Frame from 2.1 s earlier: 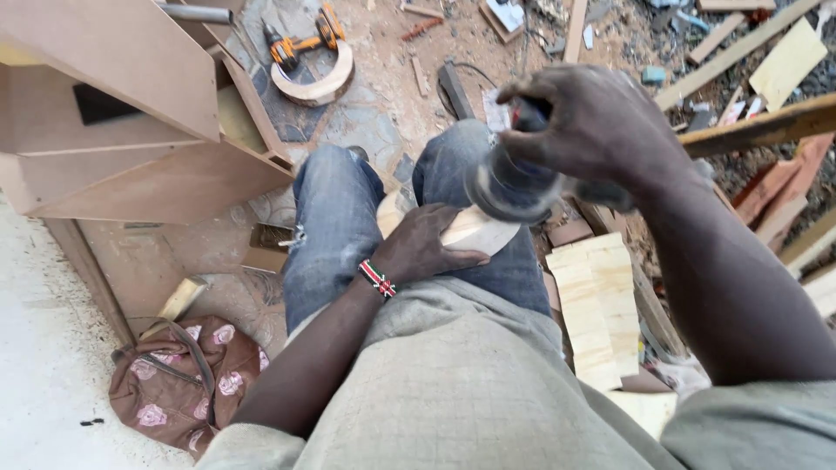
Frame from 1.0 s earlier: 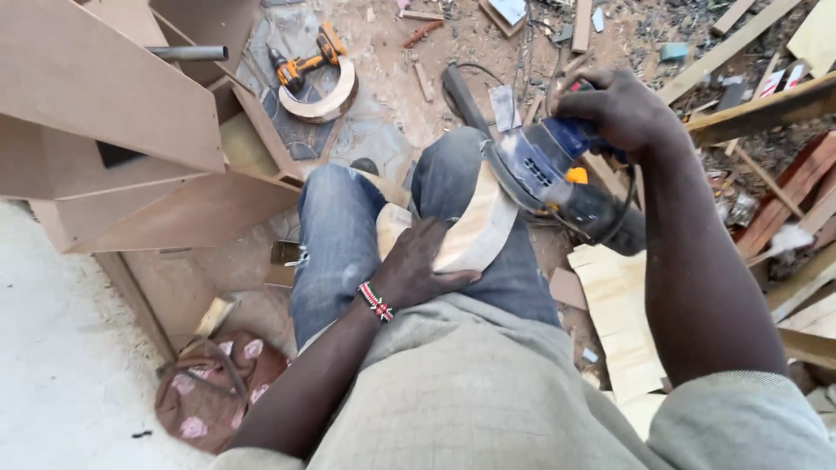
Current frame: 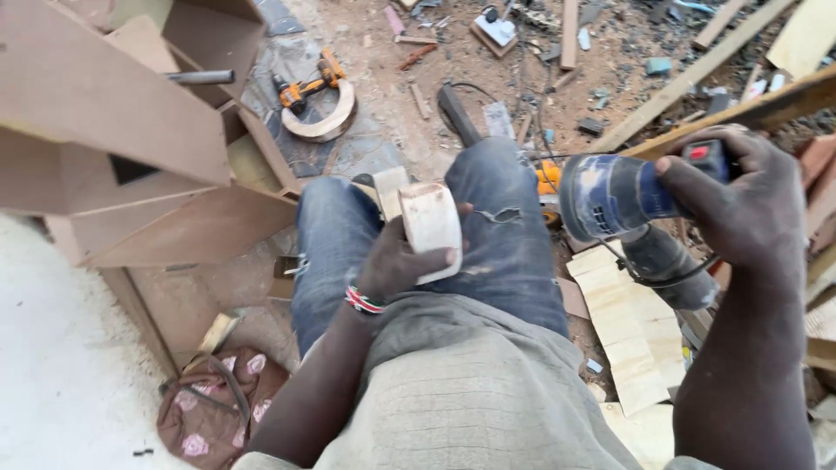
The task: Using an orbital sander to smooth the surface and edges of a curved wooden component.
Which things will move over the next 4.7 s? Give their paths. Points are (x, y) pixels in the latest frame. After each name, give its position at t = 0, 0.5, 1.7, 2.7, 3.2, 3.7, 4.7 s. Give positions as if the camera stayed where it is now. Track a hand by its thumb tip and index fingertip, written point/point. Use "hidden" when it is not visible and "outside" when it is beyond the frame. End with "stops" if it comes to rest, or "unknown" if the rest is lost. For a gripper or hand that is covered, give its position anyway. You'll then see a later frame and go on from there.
blue orbital sander: (624, 192) (541, 191) (450, 191) (450, 187) (463, 177) (443, 190) (442, 179)
curved wooden piece: (428, 228) (405, 234) (393, 242) (396, 241) (390, 241) stops
left hand: (452, 263)/(455, 208) (488, 252)/(475, 208) (485, 255)/(475, 214) (487, 254)/(472, 218) (481, 256)/(473, 232) (484, 256)/(472, 213) (478, 249)/(471, 220)
right hand: (664, 170)/(681, 157) (568, 166)/(583, 142) (463, 164)/(477, 137) (445, 147)/(456, 110) (450, 133)/(459, 109) (433, 153)/(432, 106) (456, 143)/(472, 116)

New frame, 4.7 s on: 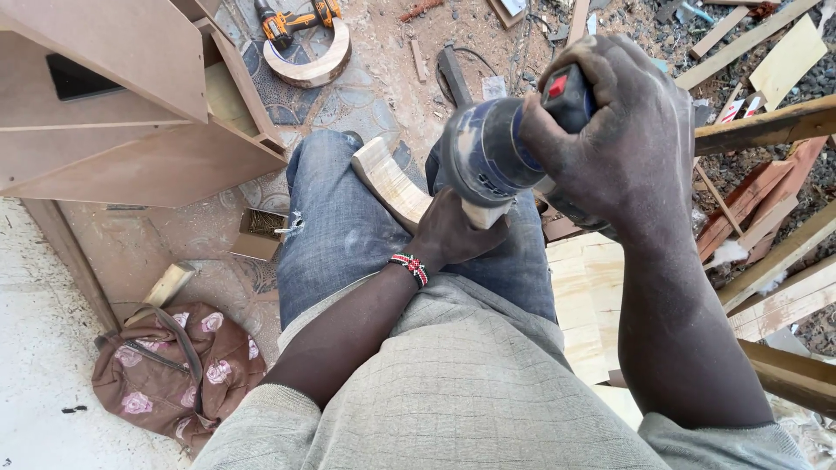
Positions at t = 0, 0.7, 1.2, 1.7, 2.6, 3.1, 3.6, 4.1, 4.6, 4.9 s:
blue orbital sander: (507, 141) (525, 144) (514, 145) (513, 124) (561, 148) (559, 143) (549, 140) (523, 138) (516, 135) (515, 138)
left hand: (505, 224)/(502, 192) (506, 218)/(502, 197) (504, 218)/(500, 189) (505, 221)/(500, 195) (498, 227)/(486, 193) stops
right hand: (534, 102)/(558, 75) (560, 122)/(583, 109) (541, 100)/(561, 90) (541, 69)/(564, 60) (580, 119)/(606, 86) (582, 112)/(602, 74) (573, 101)/(596, 73) (547, 101)/(567, 75) (546, 96)/(564, 63) (544, 93)/(567, 68)

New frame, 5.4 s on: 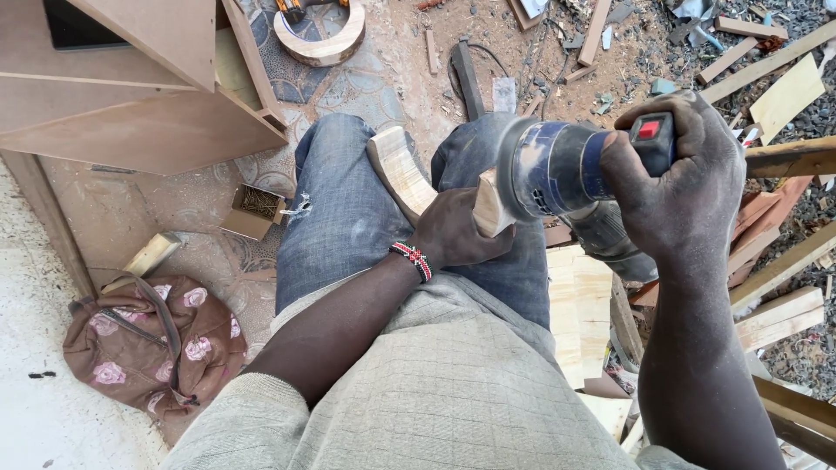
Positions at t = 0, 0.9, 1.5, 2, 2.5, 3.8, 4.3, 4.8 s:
blue orbital sander: (568, 166) (565, 161) (534, 154) (525, 145) (531, 138) (521, 141) (532, 139) (532, 157)
left hand: (511, 234)/(496, 207) (510, 230)/(491, 207) (505, 235)/(495, 213) (505, 241)/(498, 210) (504, 239)/(497, 206) (503, 245)/(498, 212) stops
right hand: (616, 142)/(630, 134) (617, 136)/(631, 124) (548, 92)/(569, 73) (511, 79)/(521, 43) (517, 78)/(515, 46) (507, 88)/(513, 76) (526, 86)/(530, 77) (519, 97)/(523, 72)

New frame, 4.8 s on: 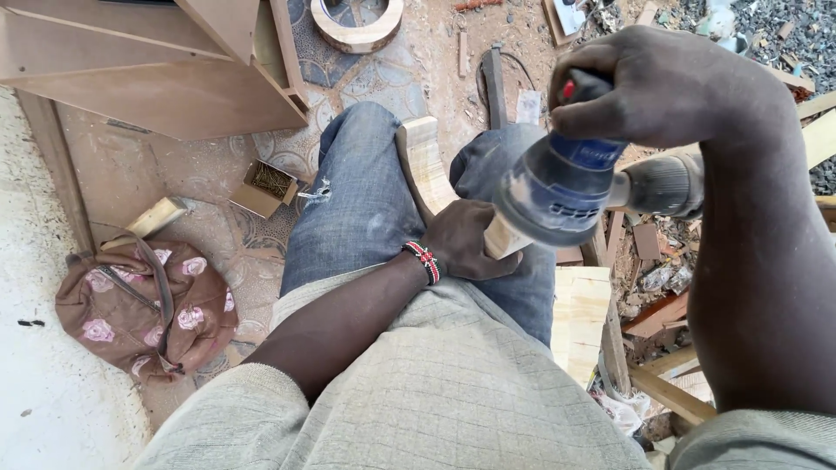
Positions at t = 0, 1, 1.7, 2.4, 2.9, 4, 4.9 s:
blue orbital sander: (564, 176) (631, 205) (564, 196) (570, 200) (578, 206) (646, 238) (633, 333)
curved wooden piece: (435, 195) (438, 194) (428, 193) (425, 194) (429, 193) (443, 222) (430, 250)
left hand: (512, 259)/(512, 229) (512, 253)/(504, 215) (503, 253)/(499, 224) (503, 249)/(491, 226) (503, 251)/(490, 228) (428, 142)/(406, 110) (406, 139)/(408, 127)
right hand: (562, 115)/(567, 91) (672, 190)/(694, 179) (595, 187)/(607, 166) (614, 192)/(623, 172) (629, 197)/(633, 180) (694, 229)/(709, 222) (643, 331)/(676, 331)

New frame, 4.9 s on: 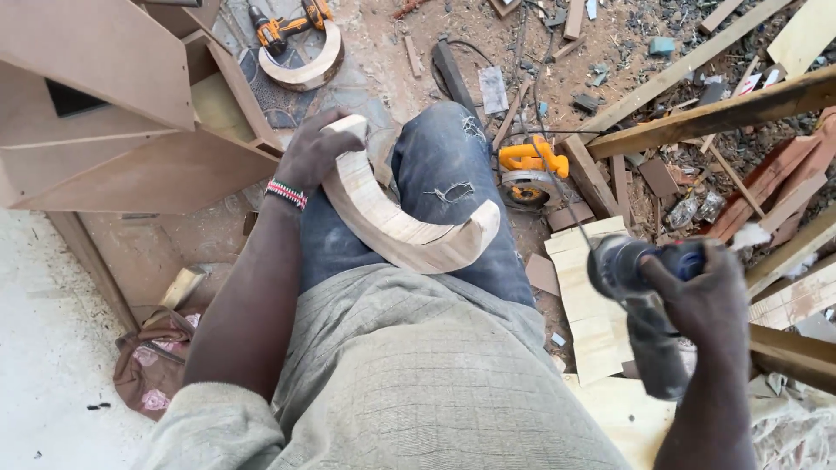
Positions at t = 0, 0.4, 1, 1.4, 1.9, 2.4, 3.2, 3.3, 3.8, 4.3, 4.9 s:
blue orbital sander: (640, 270) (704, 177) (672, 181) (728, 128) (590, 133) (542, 169) (557, 184) (559, 195) (564, 191) (518, 162) (505, 187)
curved wooden piece: (411, 243) (407, 241) (403, 239) (403, 241) (405, 249) (404, 247) (406, 242) (409, 244) (412, 253) (394, 244) (386, 246)
left hand: (356, 147)/(358, 136) (366, 136)/(340, 131) (357, 144)/(350, 133) (331, 145)/(344, 122) (323, 151)/(345, 144) (324, 144)/(343, 144) (324, 146)/(342, 158) (325, 150)/(341, 160) (309, 162)/(347, 157) (317, 164)/(346, 144) (327, 168)/(358, 144)
right hand: (648, 265)/(686, 257) (713, 193)/(774, 171) (648, 193)/(691, 151) (734, 153)/(793, 130) (635, 130)/(646, 62) (579, 153)/(568, 90) (597, 178)/(595, 160) (599, 190)/(597, 178) (600, 183)/(601, 162) (531, 154)/(547, 118) (507, 193)/(535, 158)

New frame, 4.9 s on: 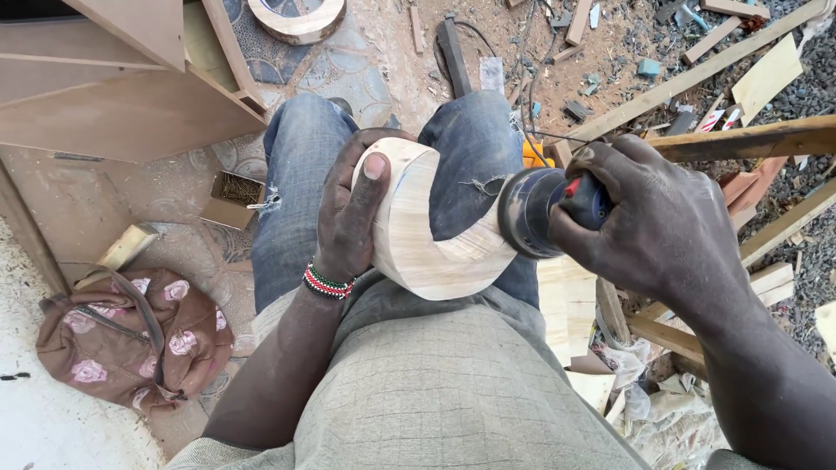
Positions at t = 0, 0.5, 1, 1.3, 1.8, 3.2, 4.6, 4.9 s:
blue orbital sander: (549, 209) (552, 206) (552, 206) (554, 214) (528, 264) (373, 168) (284, 106) (280, 104)
curved wooden piece: (426, 261) (433, 266) (430, 266) (427, 266) (426, 267) (426, 248) (397, 219) (394, 217)
left hand: (377, 167)/(403, 138) (388, 175)/(409, 143) (377, 170)/(404, 142) (370, 168)/(402, 145) (373, 177)/(405, 148) (327, 146)/(356, 154) (258, 181)/(278, 184) (255, 180)/(275, 185)
right hand: (554, 217)/(584, 183) (563, 208)/(588, 170) (567, 207)/(589, 166) (574, 218)/(591, 176) (561, 274)/(556, 229) (382, 178)/(403, 109) (276, 85)/(269, 13) (270, 85)/(274, 30)

